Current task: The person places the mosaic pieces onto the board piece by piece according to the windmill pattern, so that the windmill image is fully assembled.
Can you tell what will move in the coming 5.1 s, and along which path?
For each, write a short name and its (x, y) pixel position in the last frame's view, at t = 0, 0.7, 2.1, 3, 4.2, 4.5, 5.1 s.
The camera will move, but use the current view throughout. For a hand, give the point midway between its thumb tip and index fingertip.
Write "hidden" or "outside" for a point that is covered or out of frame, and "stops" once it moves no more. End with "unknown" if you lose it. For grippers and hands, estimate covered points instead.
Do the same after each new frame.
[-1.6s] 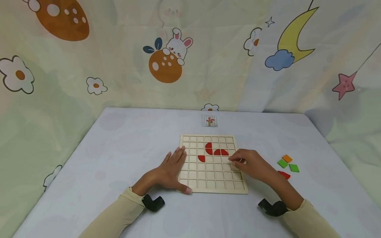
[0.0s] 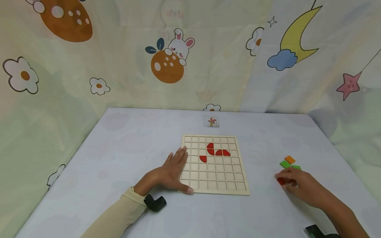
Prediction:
red quarter-circle tile: (281, 181) (279, 179) (242, 167) (218, 159) (210, 158) stops
right hand: (281, 184) (279, 183) (245, 166) (219, 158) (209, 157) stops

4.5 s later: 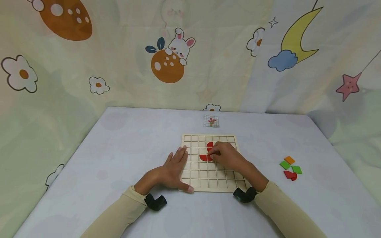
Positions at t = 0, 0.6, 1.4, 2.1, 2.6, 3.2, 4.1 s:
right hand: (210, 157) (210, 156) (217, 153) (244, 160) (263, 167) (289, 173) (287, 176)

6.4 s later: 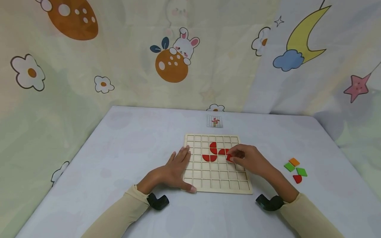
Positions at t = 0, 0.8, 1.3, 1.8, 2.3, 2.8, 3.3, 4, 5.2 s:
red quarter-circle tile: (230, 157) (222, 159) stops
red quarter-circle tile: (298, 178) (298, 178) (298, 178) (298, 178) (298, 178) hidden hidden (298, 178) (289, 176)
right hand: (231, 158) (222, 158) (221, 155) (233, 156) (252, 163) (269, 170) (291, 174) (300, 176) (292, 177)

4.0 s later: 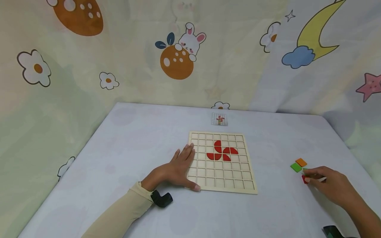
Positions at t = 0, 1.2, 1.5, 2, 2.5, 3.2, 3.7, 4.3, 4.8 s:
red quarter-circle tile: (305, 179) (296, 178) (290, 175) (277, 166) (253, 167) (229, 165) stops
right hand: (307, 178) (299, 178) (293, 175) (280, 167) (255, 166) (231, 164) (227, 165) (234, 163) (248, 161)

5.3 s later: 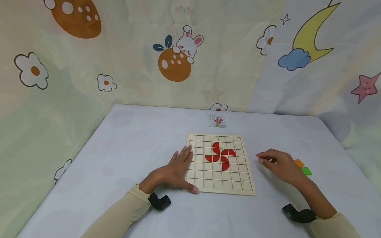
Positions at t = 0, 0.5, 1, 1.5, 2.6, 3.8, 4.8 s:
green square tile: (293, 168) (293, 168) (293, 168) (290, 166) (283, 163) (234, 160) (217, 167)
right hand: (261, 160) (284, 162) (298, 168) (295, 168) (285, 164) (235, 159) (217, 166)

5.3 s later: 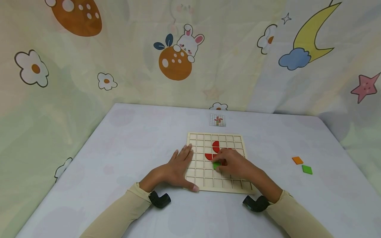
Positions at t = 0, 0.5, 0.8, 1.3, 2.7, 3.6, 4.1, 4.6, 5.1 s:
orange square tile: (298, 160) (298, 160) (298, 160) (298, 160) (298, 161) (292, 158) (278, 158) (256, 161) (238, 164)
right hand: (214, 167) (217, 163) (224, 161) (247, 158) (302, 158) (297, 157) (282, 156) (260, 159) (241, 162)

